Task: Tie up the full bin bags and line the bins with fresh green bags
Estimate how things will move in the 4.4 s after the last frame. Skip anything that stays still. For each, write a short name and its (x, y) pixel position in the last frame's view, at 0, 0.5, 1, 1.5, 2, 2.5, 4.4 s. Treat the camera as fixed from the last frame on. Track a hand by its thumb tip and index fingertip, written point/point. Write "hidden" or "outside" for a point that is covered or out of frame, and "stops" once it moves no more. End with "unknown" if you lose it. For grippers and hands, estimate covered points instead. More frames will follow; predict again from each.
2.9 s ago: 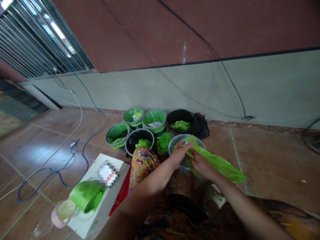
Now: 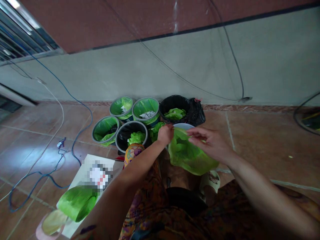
fresh green bin bag: (190, 155) (194, 151) (191, 152) (192, 147) (189, 147) (191, 152) (182, 146)
left hand: (171, 130)/(174, 130) (177, 127)/(178, 128) (178, 126)/(179, 129) (172, 127)/(173, 130) (171, 126)/(173, 126) (181, 131)/(181, 130) (168, 135)/(169, 131)

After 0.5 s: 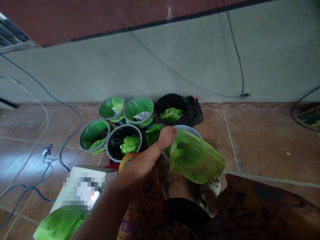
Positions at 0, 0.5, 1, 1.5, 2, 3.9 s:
fresh green bin bag: (195, 159) (192, 160) (193, 153) (189, 154) (192, 160) (182, 152)
left hand: (175, 132)/(177, 133) (176, 131)/(177, 132) (170, 131)/(171, 134) (169, 130)/(170, 129) (180, 136)/(180, 134) (165, 140)/(166, 135)

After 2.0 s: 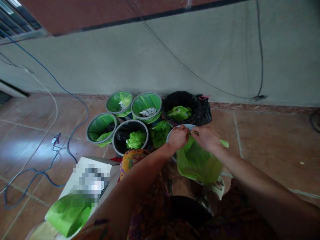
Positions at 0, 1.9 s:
fresh green bin bag: (199, 161) (188, 151)
left hand: (187, 135)/(188, 133) (172, 138)/(172, 133)
right hand: (192, 133)/(192, 134) (209, 134)/(204, 134)

